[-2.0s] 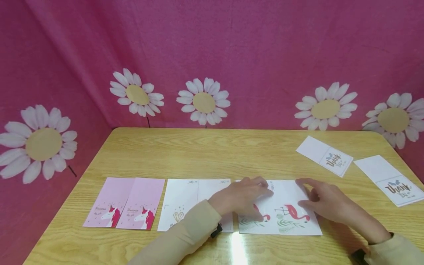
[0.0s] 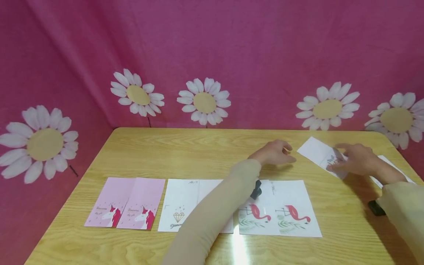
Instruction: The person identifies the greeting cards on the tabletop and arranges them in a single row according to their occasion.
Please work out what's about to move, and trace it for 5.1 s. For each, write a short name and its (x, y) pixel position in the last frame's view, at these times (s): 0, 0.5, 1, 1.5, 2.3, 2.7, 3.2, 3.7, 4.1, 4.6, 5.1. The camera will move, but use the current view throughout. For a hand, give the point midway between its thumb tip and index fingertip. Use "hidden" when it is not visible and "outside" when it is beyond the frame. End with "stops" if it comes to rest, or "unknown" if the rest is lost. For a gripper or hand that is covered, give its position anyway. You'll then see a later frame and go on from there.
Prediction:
white Thank You card: (325, 157) (322, 162) (322, 162) (321, 158) (327, 162) (343, 176) (346, 197) (342, 204) (340, 205) stops
left hand: (293, 154) (293, 155) (294, 157) (297, 154) (309, 146) (322, 156) (320, 174) (315, 180) stops
right hand: (329, 156) (326, 160) (326, 161) (325, 159) (331, 156) (344, 159) (344, 177) (341, 184) (340, 185) (338, 186) (337, 189)

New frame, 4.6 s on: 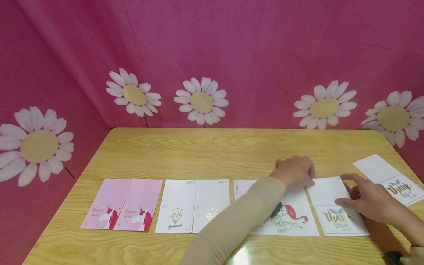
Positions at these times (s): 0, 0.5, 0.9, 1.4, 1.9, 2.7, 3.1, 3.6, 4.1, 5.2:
white Thank You card: (388, 179) (388, 179) (388, 179) (388, 179) (388, 179) (388, 178) (384, 185) (384, 174) (375, 169) hidden
left hand: (311, 180) (311, 180) (311, 180) (311, 179) (312, 177) (331, 164) (338, 164) (346, 168) (345, 165) unknown
right hand: (336, 185) (334, 187) (335, 190) (339, 191) (344, 190) (383, 174) (382, 177) (390, 167) (383, 162) unknown

